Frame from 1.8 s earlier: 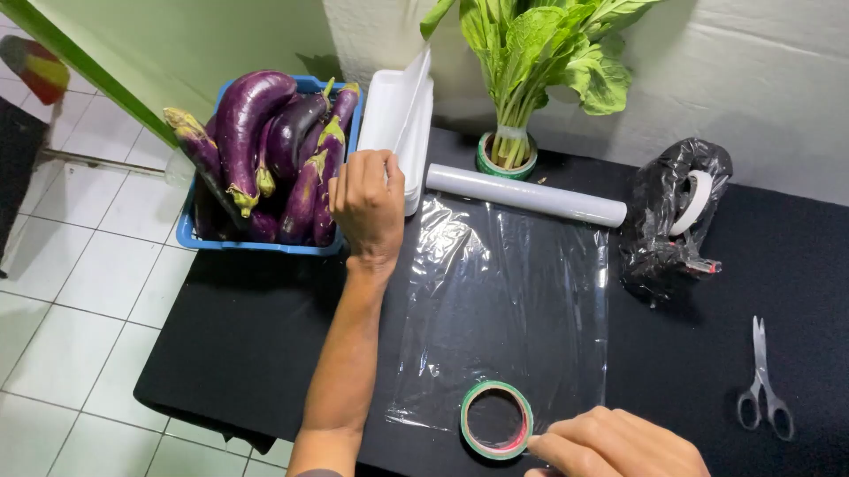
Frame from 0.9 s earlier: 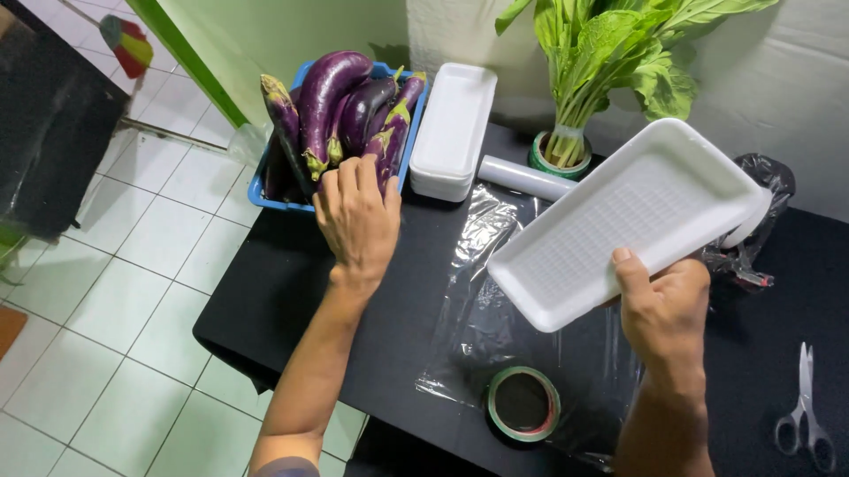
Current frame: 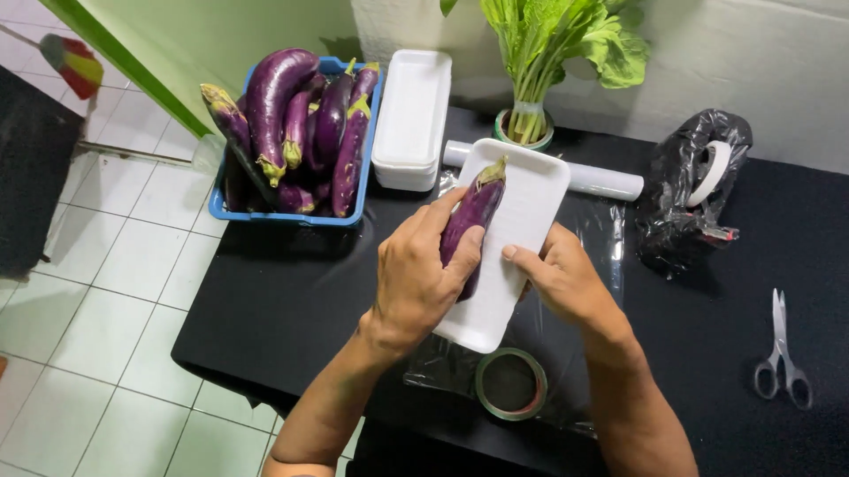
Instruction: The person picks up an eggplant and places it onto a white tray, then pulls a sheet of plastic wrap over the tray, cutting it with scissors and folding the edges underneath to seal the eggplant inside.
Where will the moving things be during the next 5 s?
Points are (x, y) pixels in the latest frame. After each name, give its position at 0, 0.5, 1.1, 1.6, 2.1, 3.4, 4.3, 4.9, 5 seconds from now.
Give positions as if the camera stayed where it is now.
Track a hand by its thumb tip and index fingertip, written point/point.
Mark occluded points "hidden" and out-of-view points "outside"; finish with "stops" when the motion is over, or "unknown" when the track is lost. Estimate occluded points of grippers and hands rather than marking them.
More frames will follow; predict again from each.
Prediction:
white foam tray: (504, 245) (491, 251) (394, 272) (366, 270) (357, 274) stops
small purple eggplant: (471, 225) (476, 250) (388, 275) (354, 255) (348, 271) stops
green tape roll: (511, 384) (511, 384) (511, 384) (511, 384) (507, 384) (703, 319) stops
clear plastic wrap sheet: (537, 325) (537, 325) (537, 325) (537, 325) (537, 325) (542, 252) (525, 273) (526, 286) (526, 287)
left hand: (480, 227)/(468, 188) (484, 253)/(432, 181) (400, 280)/(392, 237) (346, 261)/(351, 236) (426, 390)/(431, 381) (410, 370)/(414, 368) (408, 370)/(397, 349) (399, 396)/(394, 372) (397, 400)/(392, 376)
right hand: (501, 245)/(506, 250) (500, 229)/(495, 232) (564, 290)/(549, 263) (560, 371)/(556, 359) (529, 367)/(537, 366) (594, 430)/(597, 439) (602, 445)/(605, 438) (596, 466)/(601, 454) (597, 472)/(601, 459)

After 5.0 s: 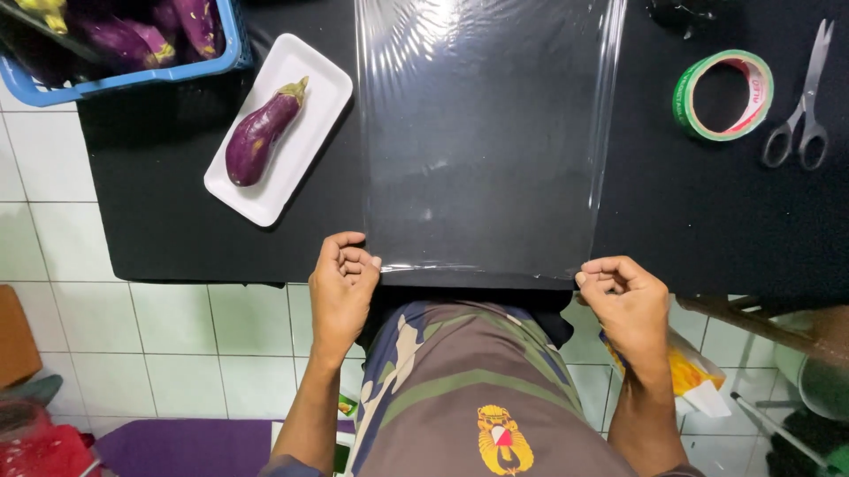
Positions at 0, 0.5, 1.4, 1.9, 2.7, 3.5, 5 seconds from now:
clear plastic wrap sheet: (484, 133) (485, 137) (482, 136) (479, 133) (474, 110) (483, 129) (487, 132)
left hand: (373, 263)/(362, 241) (375, 275)/(359, 250) (490, 331)/(530, 288) (486, 330)/(531, 287) (482, 329)/(531, 285) outside outside
right hand: (582, 279)/(587, 267) (575, 293)/(584, 291) (593, 305)/(592, 301) outside outside outside outside

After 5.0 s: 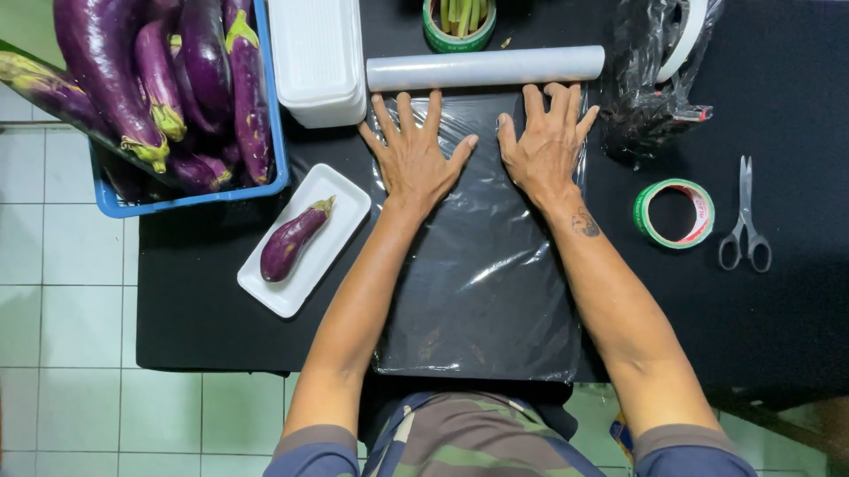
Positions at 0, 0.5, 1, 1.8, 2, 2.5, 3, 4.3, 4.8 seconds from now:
white foam tray: (304, 240) (304, 240) (303, 237) (320, 220) (319, 221) (316, 258) (462, 247) (486, 238) (486, 238)
small purple eggplant: (293, 241) (293, 241) (278, 252) (304, 221) (305, 221) (301, 258) (457, 240) (483, 228) (483, 228)
clear plastic wrap sheet: (480, 236) (479, 235) (462, 239) (464, 250) (462, 258) (458, 251) (473, 257) (483, 213) (482, 214)
left hand: (472, 135)/(435, 91) (467, 126)/(435, 80) (346, 233)/(321, 206) (330, 274)/(259, 226) (332, 275)/(258, 226) (315, 320)/(265, 254) (438, 298)/(437, 221) (392, 290)/(395, 284) (388, 298)/(392, 296)
right hand: (507, 119)/(526, 91) (521, 102)/(537, 69) (489, 232)/(480, 205) (385, 382)/(393, 370) (379, 369)/(386, 374) (452, 382)/(457, 372) (408, 427)/(416, 416) (596, 288)/(589, 277) (586, 245)/(589, 250)

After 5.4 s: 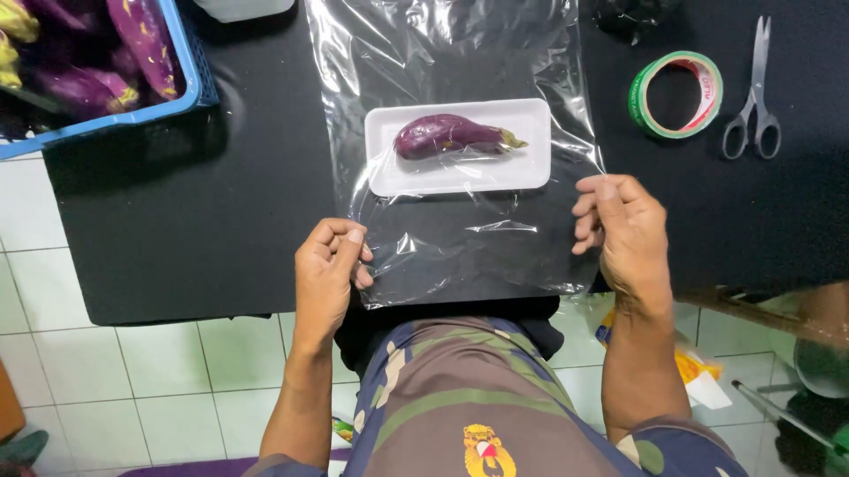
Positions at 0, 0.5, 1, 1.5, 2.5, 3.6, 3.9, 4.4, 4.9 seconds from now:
white foam tray: (458, 147) (458, 147) (458, 147) (458, 147) (458, 147) (462, 141) (465, 139) (467, 108) (466, 174)
small purple eggplant: (452, 135) (452, 135) (452, 135) (452, 135) (452, 135) (462, 122) (455, 121) (460, 88) (460, 159)
clear plastic wrap sheet: (458, 139) (457, 146) (457, 147) (458, 146) (452, 146) (448, 62) (449, 54) (445, 30) (452, 79)
left hand: (356, 231)/(362, 231) (353, 230)/(362, 231) (346, 235)/(352, 233) (351, 240)/(348, 236) (376, 221)/(353, 182) (363, 148)/(429, 94) (368, 146)/(403, 87) (388, 89)/(409, 62) (399, 167)/(421, 148)
right hand: (605, 177)/(583, 185) (577, 214)/(575, 208) (585, 216)/(581, 221) (582, 218)/(583, 224) (567, 210)/(597, 169) (580, 144)/(502, 104) (578, 134)/(513, 101) (553, 91)/(529, 66) (555, 140)/(522, 134)

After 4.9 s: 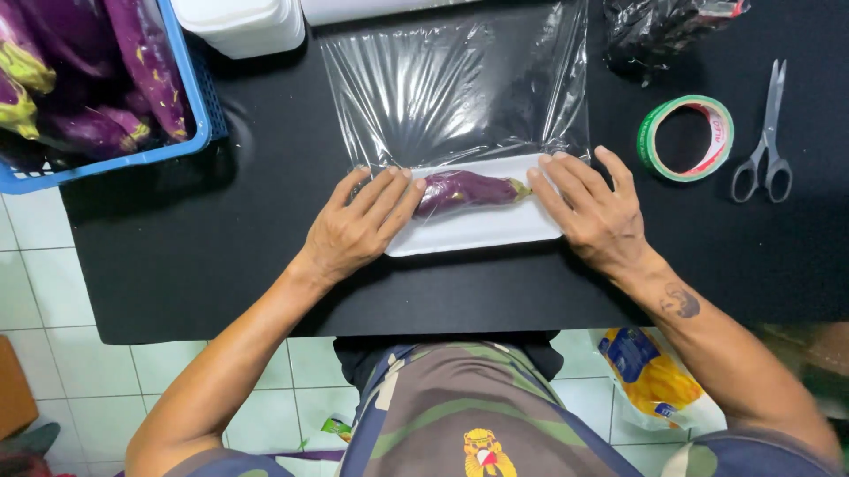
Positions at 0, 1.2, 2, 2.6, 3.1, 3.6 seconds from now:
roll of plastic wrap: (391, 5) (454, 8) outside outside stops
clear plastic wrap sheet: (458, 113) (466, 120) (466, 120) (441, 106) stops
grey-handled scissors: (767, 139) (768, 140) (748, 160) (690, 145) (670, 130) (632, 129)
left hand: (403, 201)/(424, 184) (435, 18)/outside (464, 19)/outside (586, 82)/(584, 101) (603, 76)/(586, 90) (618, 75)/(599, 85)
right hand: (559, 179)/(526, 172) (764, 168)/(787, 138) (746, 209)/(743, 168) (705, 183)/(681, 156) (691, 168)/(656, 139) (655, 158)/(618, 137)

